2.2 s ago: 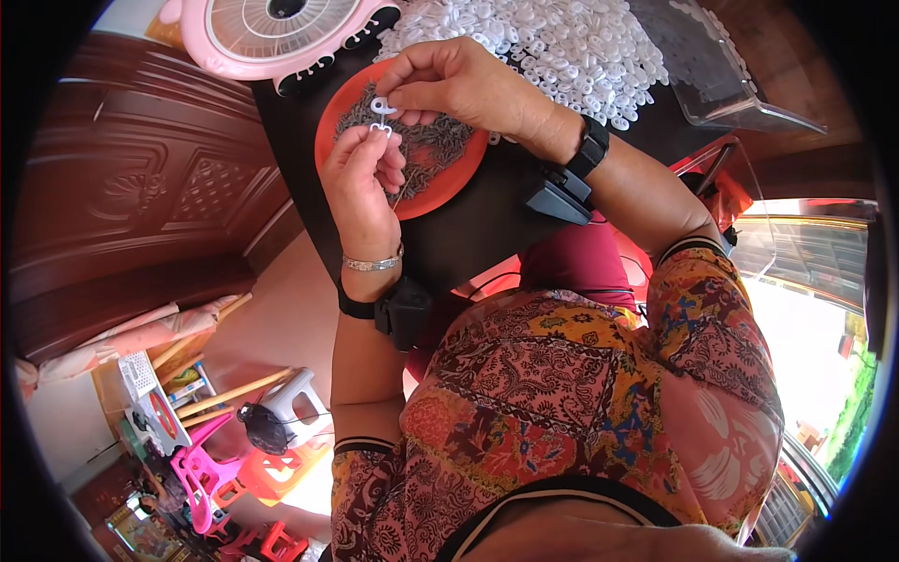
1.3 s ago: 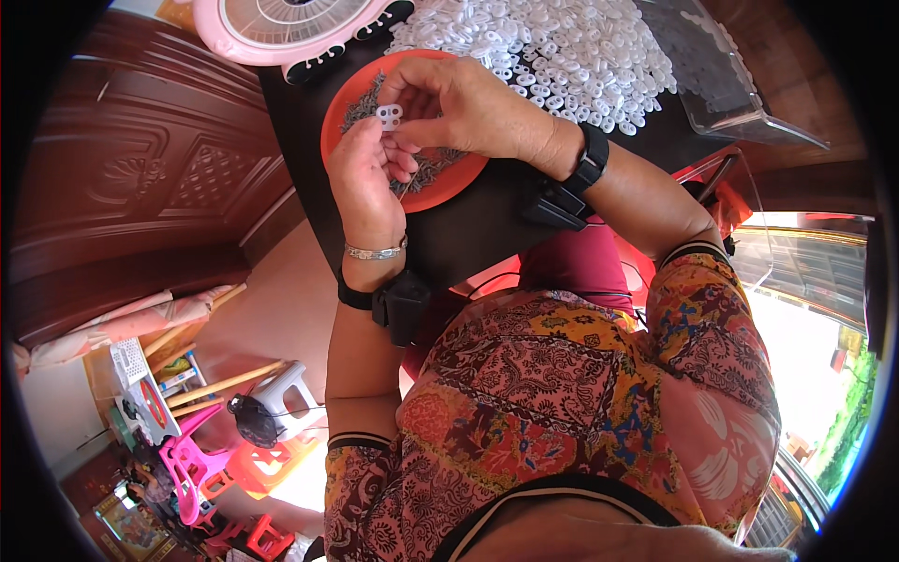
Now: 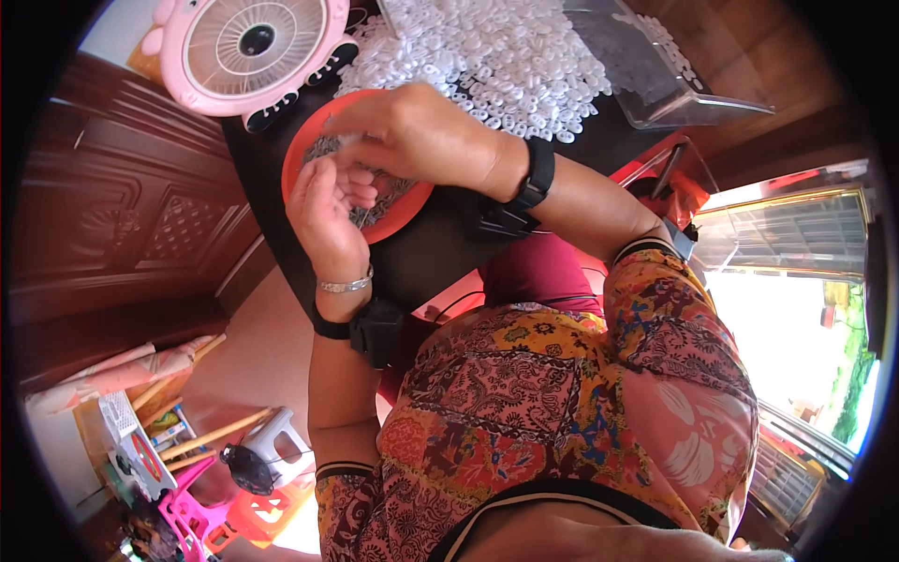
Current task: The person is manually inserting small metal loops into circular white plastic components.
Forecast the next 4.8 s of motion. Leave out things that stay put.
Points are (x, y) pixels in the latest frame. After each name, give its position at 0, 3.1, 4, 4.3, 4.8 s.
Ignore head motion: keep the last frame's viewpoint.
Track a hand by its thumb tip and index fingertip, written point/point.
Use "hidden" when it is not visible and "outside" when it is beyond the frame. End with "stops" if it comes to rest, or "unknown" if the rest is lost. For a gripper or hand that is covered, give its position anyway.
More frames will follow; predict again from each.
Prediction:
white plastic ring piece: hidden hidden (360, 151) (349, 150) (339, 156)
left hand: (322, 160)/(348, 155) (332, 151)/(359, 154) (341, 149)/(359, 157) (349, 152)/(363, 159) (339, 158)/(352, 164)
right hand: (358, 139)/(340, 119) (467, 86)/(476, 82) (358, 146)/(358, 146) (345, 142)/(350, 143) (354, 145)/(348, 139)

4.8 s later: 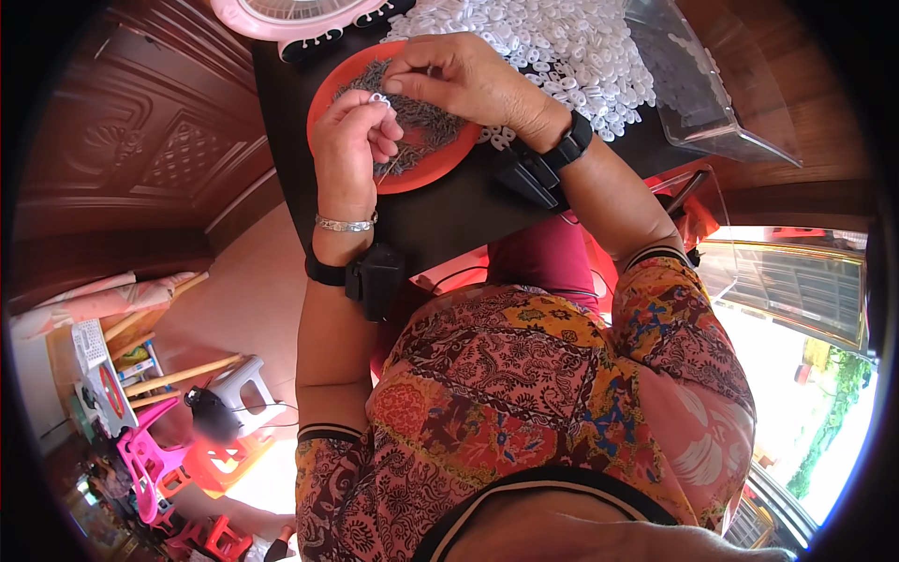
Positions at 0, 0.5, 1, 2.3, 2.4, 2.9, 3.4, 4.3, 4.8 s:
right hand: (399, 92)/(392, 85) (413, 106)/(405, 97) (402, 73)/(396, 72) (388, 78)/(391, 90) (391, 77)/(393, 88) (392, 80)/(393, 89) (387, 90)/(398, 101) (488, 33)/(489, 31) (519, 66)/(519, 58)

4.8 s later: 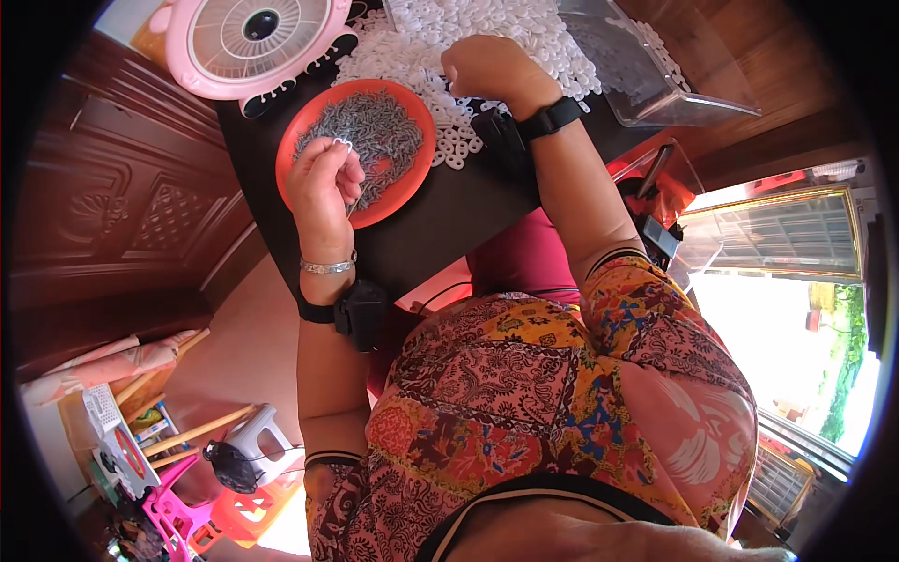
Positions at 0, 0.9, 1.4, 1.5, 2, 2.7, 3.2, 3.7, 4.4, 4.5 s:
white plastic oval piece: hidden hidden hidden hidden hidden (357, 124) (352, 136) (341, 136) (348, 144) (350, 145)
right hand: (464, 83)/(463, 76) (463, 74)/(459, 72) (456, 78)/(454, 75) (456, 79)/(454, 76) (431, 73)/(425, 64) (365, 115)/(350, 118) (357, 131)/(346, 129) (358, 154)/(338, 133) (348, 166)/(335, 143) (347, 165)/(338, 142)

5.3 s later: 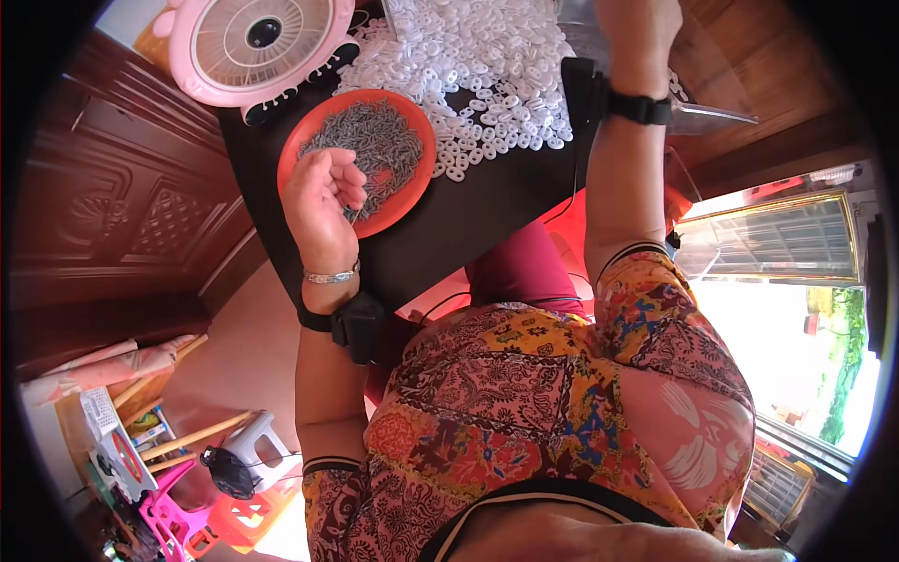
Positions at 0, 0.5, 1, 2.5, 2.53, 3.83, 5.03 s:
white plastic ring piece: hidden hidden hidden (321, 149) (321, 149) (343, 155) hidden
left hand: (315, 155)/(345, 156) (320, 156)/(348, 156) (322, 152)/(349, 151) (319, 152)/(331, 155) (319, 152)/(331, 155) (345, 157)/(352, 164) unknown
right hand: outside (470, 106)/(465, 100) (443, 94)/(445, 87) (349, 149)/(345, 145) (349, 147)/(344, 144) (352, 147)/(355, 146) (458, 70)/(450, 69)

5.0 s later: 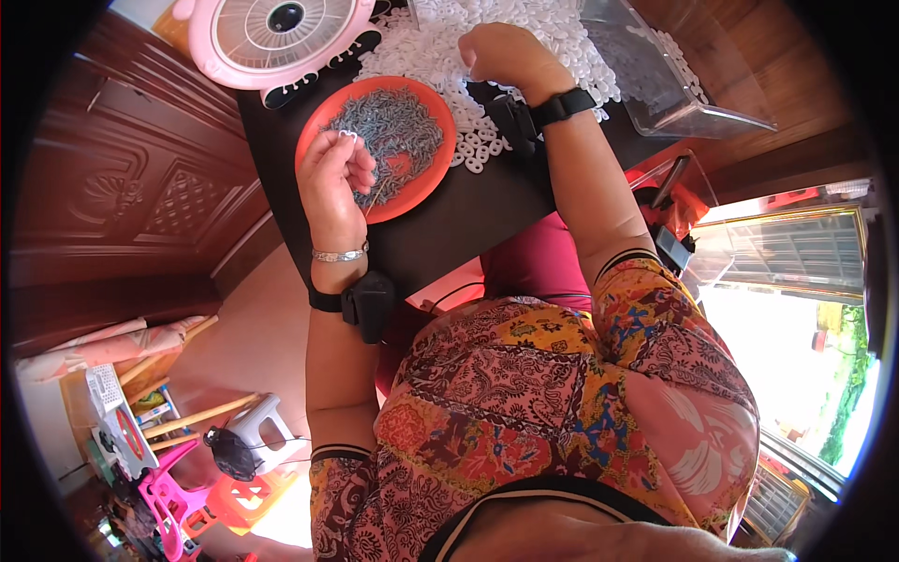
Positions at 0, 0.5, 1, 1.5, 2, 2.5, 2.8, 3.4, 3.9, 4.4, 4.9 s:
white plastic ring piece: hidden (352, 134) (342, 134) (352, 136) (353, 137) (350, 137) (351, 138) (361, 141) (359, 143) (372, 83) hidden
white plastic oval piece: hidden hidden (356, 126) (359, 104) (355, 119) (350, 128) (350, 128) (359, 133) (359, 138) (372, 79) hidden
right hand: (483, 61)/(475, 60) (388, 90)/(378, 87) (366, 130)/(355, 123) (371, 100)/(359, 96) (363, 112)/(356, 110) (364, 144)/(350, 125) (364, 149)/(354, 122) (359, 152)/(345, 129) (360, 154)/(350, 135) (382, 88)/(375, 67) (508, 20)/(508, 13)

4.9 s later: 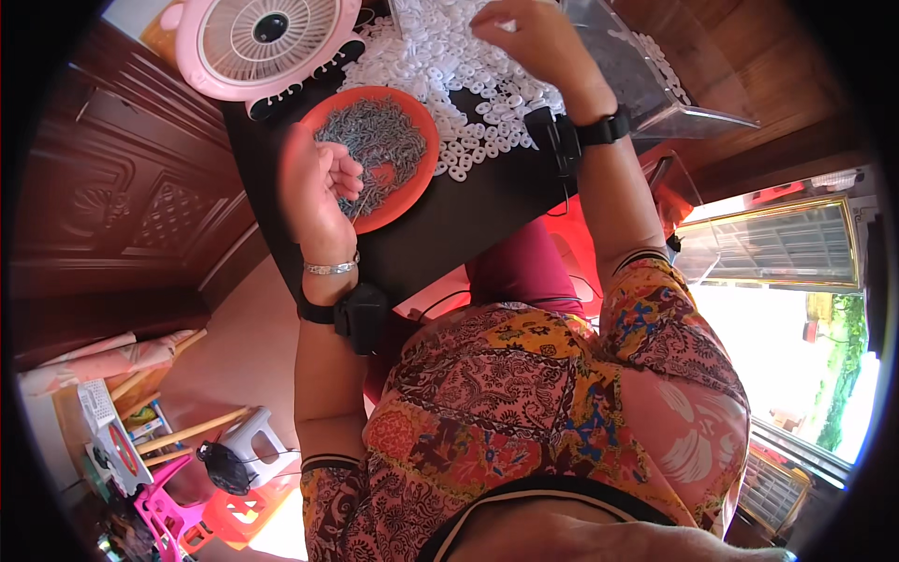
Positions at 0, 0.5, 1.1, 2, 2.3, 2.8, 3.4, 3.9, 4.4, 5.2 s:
white plastic ring piece: hidden hidden hidden (352, 141) (345, 145) (340, 144) (319, 146) (337, 143) (346, 146) (350, 149)
left hand: (326, 146)/(344, 146) (332, 152)/(341, 148) (339, 153)/(349, 148) (334, 140)/(359, 142) (329, 142)/(351, 149) (345, 148)/(356, 153) (319, 149)/(333, 155) (335, 148)/(350, 156) (347, 149)/(361, 162) (351, 150)/(363, 162)
right hand: (494, 28)/(494, 20) (455, 85)/(455, 83) (459, 93)/(458, 88) (360, 135)/(357, 129) (356, 140)/(348, 127) (359, 139)/(353, 133) (371, 159)/(367, 153) (364, 137)/(356, 133) (366, 136)/(361, 135) (365, 134)/(375, 127)

